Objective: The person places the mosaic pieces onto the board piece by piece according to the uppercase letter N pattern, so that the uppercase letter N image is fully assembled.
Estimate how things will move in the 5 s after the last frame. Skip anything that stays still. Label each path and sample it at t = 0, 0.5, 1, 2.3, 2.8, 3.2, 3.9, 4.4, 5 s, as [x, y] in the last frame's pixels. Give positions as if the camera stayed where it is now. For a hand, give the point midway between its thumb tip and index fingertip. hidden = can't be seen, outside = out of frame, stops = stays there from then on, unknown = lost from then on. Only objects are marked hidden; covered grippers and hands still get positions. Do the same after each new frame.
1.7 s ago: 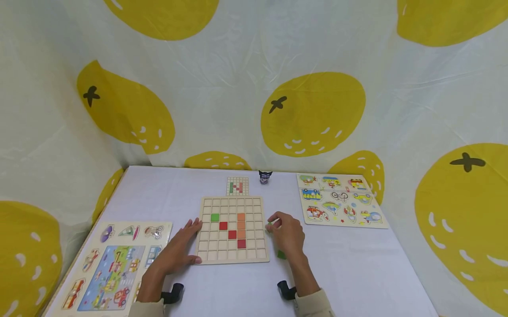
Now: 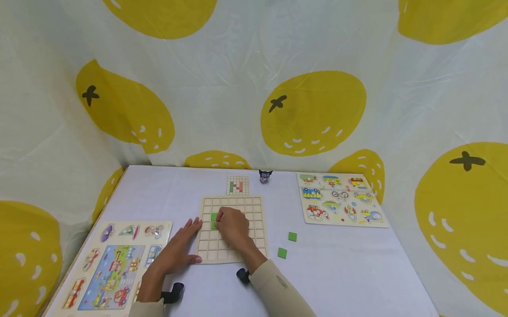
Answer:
green square mosaic tile: [282, 253] [282, 253] hidden [279, 255] [272, 253] [255, 247] [226, 238] [215, 235] [212, 235]
right hand: [220, 224] [222, 225] [255, 231] [283, 257] [278, 252] [260, 246] [232, 238] [222, 234] [218, 234]

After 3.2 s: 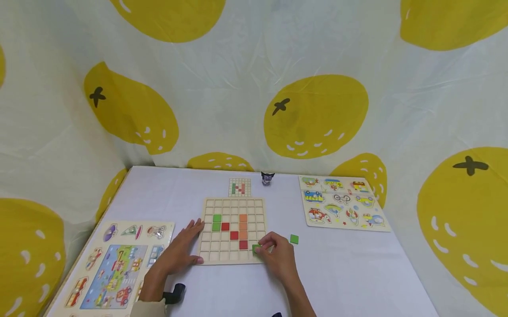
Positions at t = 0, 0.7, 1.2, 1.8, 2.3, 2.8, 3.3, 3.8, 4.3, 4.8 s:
green square mosaic tile: [256, 249] [228, 239] [217, 237] stops
green square mosaic tile: [294, 240] [294, 240] [294, 240] [294, 240] [294, 240] [294, 240] [294, 239] [294, 248] [288, 252] [285, 252]
right hand: [262, 248] [234, 239] [224, 236] [220, 235] [223, 237] [264, 236] [295, 241] [301, 247] [295, 253] [290, 254]

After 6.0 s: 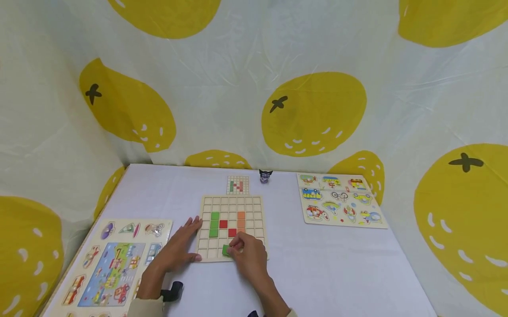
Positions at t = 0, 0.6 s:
green square mosaic tile: [226, 250] [213, 242]
right hand: [233, 250] [220, 241]

